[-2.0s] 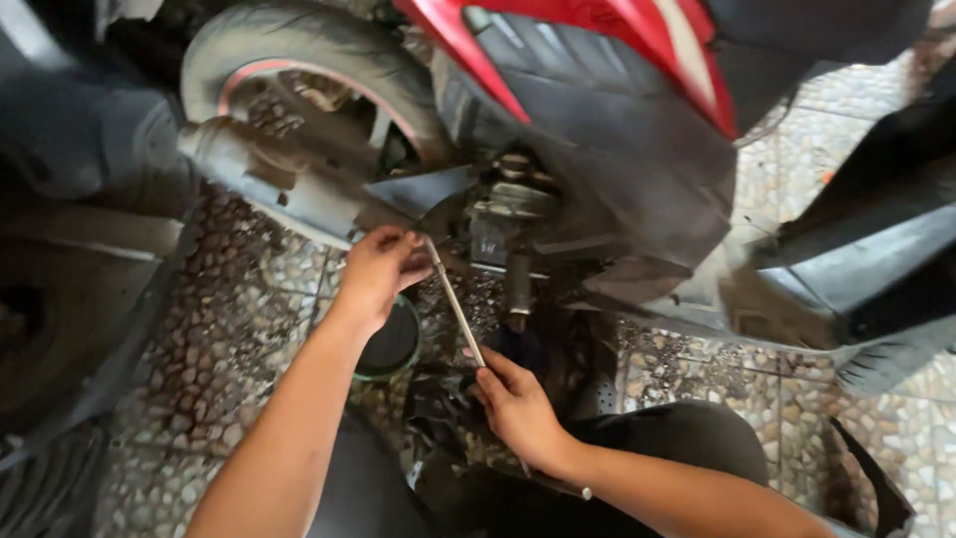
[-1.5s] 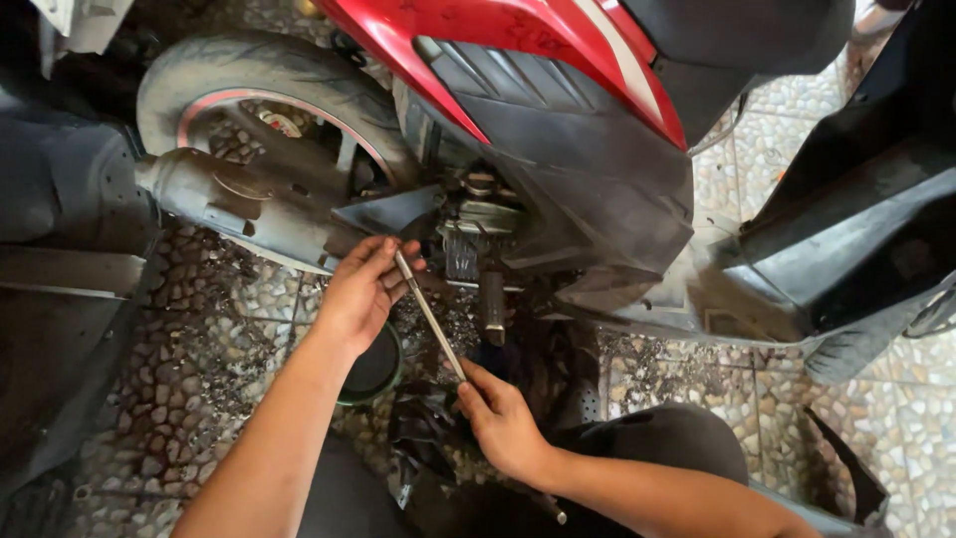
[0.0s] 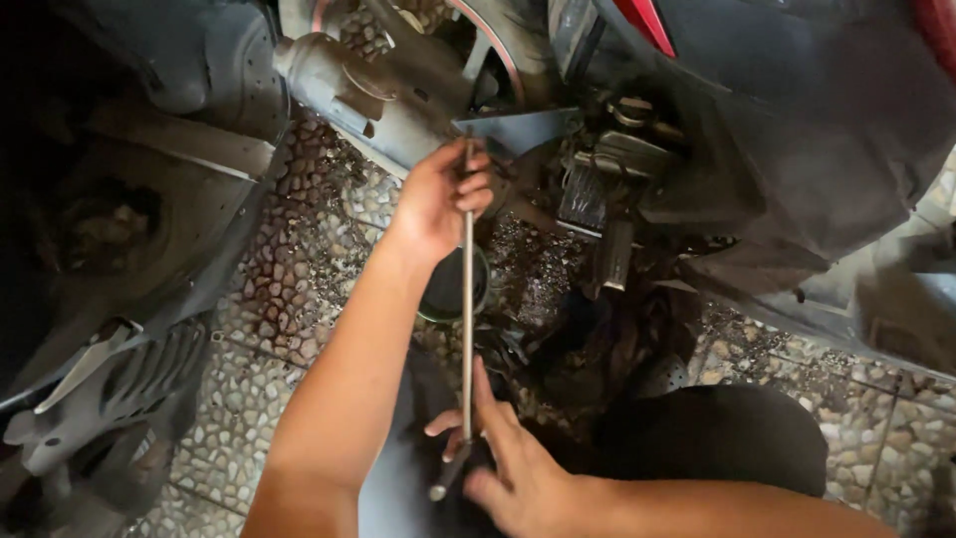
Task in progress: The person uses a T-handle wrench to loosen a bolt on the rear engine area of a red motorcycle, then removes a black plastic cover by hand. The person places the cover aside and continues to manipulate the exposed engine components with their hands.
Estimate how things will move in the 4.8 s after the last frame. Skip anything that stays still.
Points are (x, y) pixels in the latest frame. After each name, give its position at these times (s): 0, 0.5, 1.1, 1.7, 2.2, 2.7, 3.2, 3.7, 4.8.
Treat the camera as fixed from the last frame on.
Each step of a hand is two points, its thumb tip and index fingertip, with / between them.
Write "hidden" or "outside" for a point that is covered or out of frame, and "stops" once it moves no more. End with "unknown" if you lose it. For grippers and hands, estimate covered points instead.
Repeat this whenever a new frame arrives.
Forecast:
metal T-handle wrench: (468, 314) (512, 297) (542, 278) (559, 265) (566, 252) (557, 245) (565, 246) (566, 249) (525, 352)
left hand: (462, 144)/(472, 148) (533, 163)/(545, 160) (583, 156)/(582, 146) (594, 149)/(591, 142) (588, 138)/(592, 122) (573, 137)/(590, 115) (569, 131)/(589, 108) (572, 135)/(592, 110) (526, 280)/(525, 276)
right hand: (463, 478)/(483, 364) (461, 447)/(452, 420) (470, 419)/(469, 398) (500, 388)/(493, 376) (511, 373)/(504, 354) (509, 359)/(501, 343) (525, 364)/(517, 344) (523, 369)/(515, 350) (522, 405)/(523, 405)

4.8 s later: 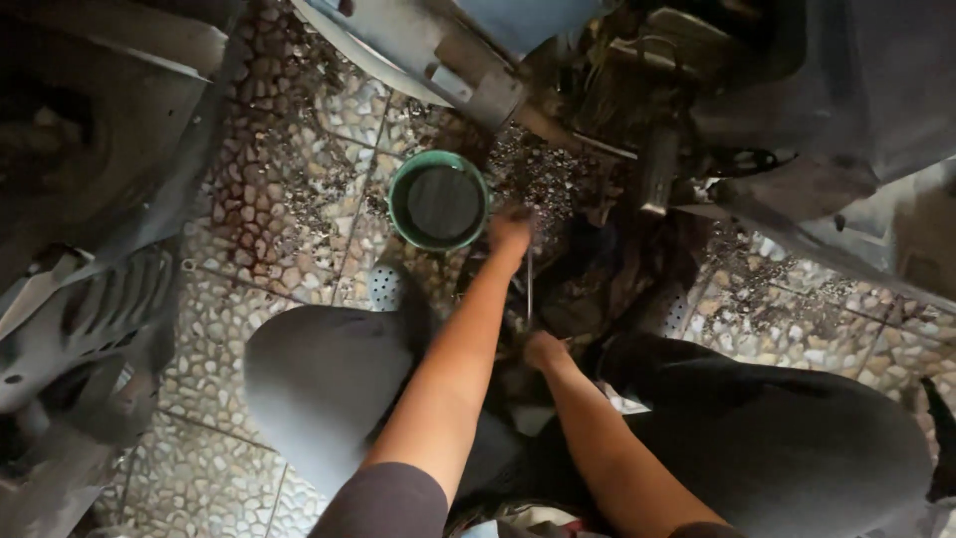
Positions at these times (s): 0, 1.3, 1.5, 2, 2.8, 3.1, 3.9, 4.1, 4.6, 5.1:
small metal radiator cap: (712, 6) (712, 6) hidden hidden hidden (679, 3) (677, 8) (676, 7) (679, 17) (675, 15)
left hand: (535, 215)/(533, 211) (515, 65)/(508, 74) (681, 3)/outside (717, 26)/(675, 16) (664, 32)/(660, 11) (642, 49)/(703, 2) (665, 59)/outside (664, 50)/outside (674, 41)/outside outside
right hand: (523, 343)/(524, 344) (581, 290)/(598, 301) (591, 244)/(649, 183) (602, 238)/(626, 190) (600, 235)/(622, 190) (600, 236)/(622, 193) (593, 233)/(614, 186) stops

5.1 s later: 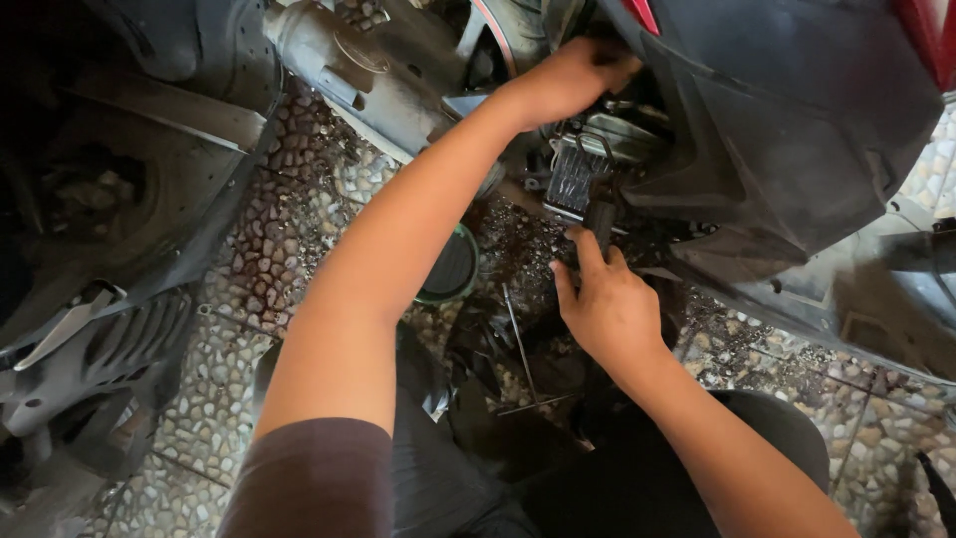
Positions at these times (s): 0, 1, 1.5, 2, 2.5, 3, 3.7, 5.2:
left hand: (637, 72)/(638, 64) (609, 127)/(632, 78) (613, 124)/(634, 81) (632, 92)/(639, 61) (612, 126)/(636, 80) (607, 117)/(643, 74) (647, 125)/(645, 84) (641, 110)/(639, 89)

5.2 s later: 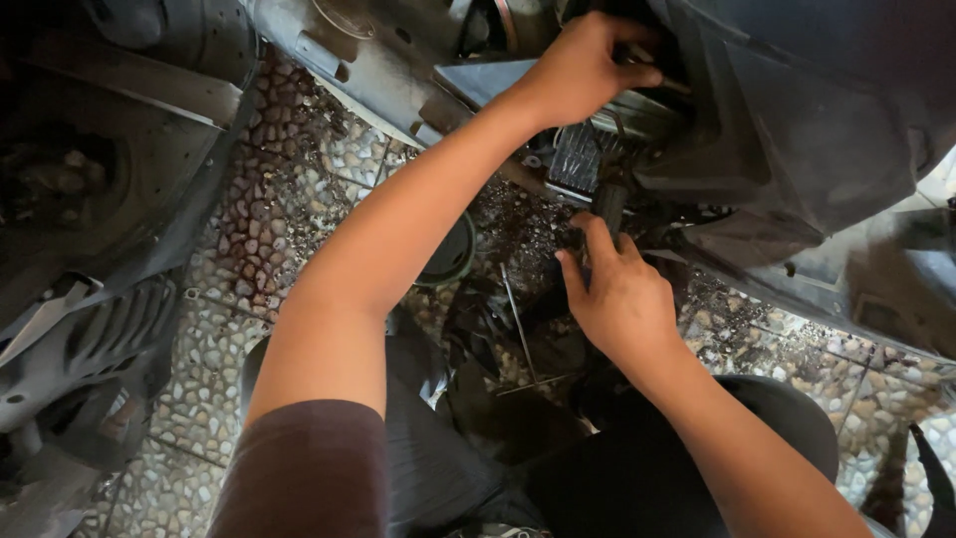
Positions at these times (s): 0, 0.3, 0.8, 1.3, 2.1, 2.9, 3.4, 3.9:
small metal radiator cap: (635, 54) (630, 45) (604, 15) hidden hidden hidden hidden hidden
left hand: (655, 77)/(653, 52) (654, 65)/(656, 43) (637, 22)/(638, 2) (624, 14)/(632, 11) (613, 17)/(629, 16) (605, 10)/outside (607, 14)/outside (607, 14)/(624, 13)

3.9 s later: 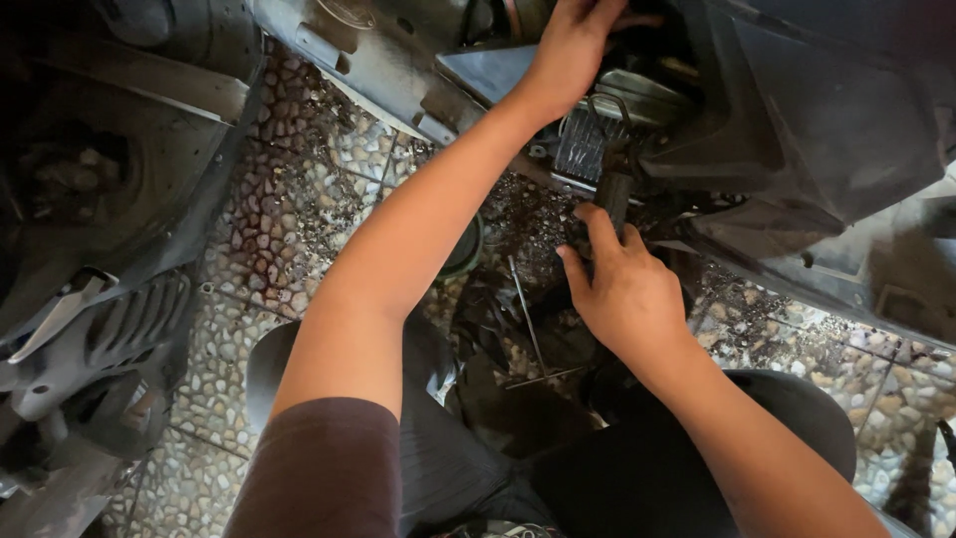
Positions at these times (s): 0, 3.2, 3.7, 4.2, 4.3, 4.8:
right hand: (564, 251)/(584, 207) (578, 251)/(603, 201) (578, 265)/(600, 214) stops

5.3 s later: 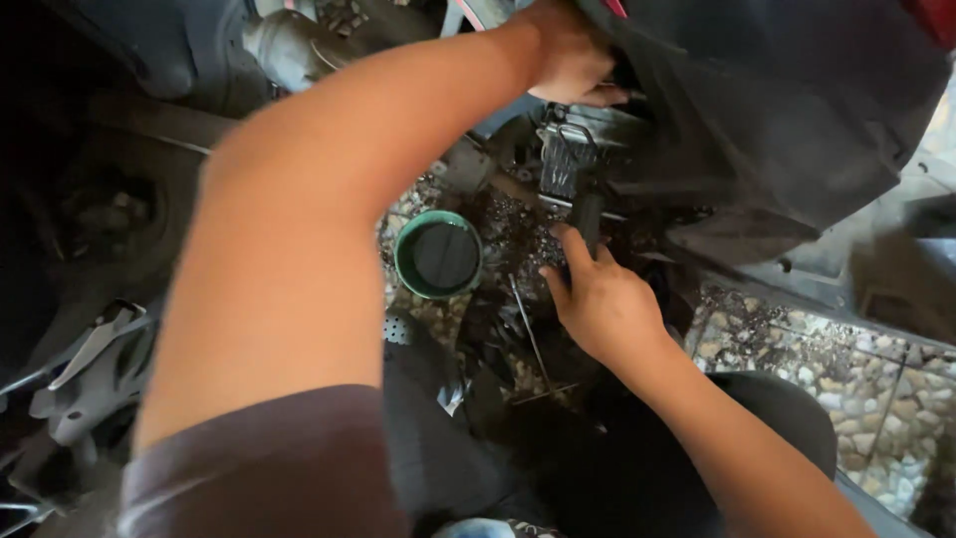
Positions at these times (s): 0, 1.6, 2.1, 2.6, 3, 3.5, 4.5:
left hand: (614, 96)/(570, 83) (609, 89)/(615, 84) (595, 91)/(613, 70) (608, 95)/(579, 78) (591, 94)/(592, 56) (631, 104)/(630, 103) (614, 84)/(633, 50)
right hand: (547, 275)/(562, 227) (552, 273)/(565, 228) (552, 281)/(559, 238) (553, 286)/(561, 235) (552, 287)/(561, 237) (553, 295)/(561, 240) (555, 271)/(561, 232)

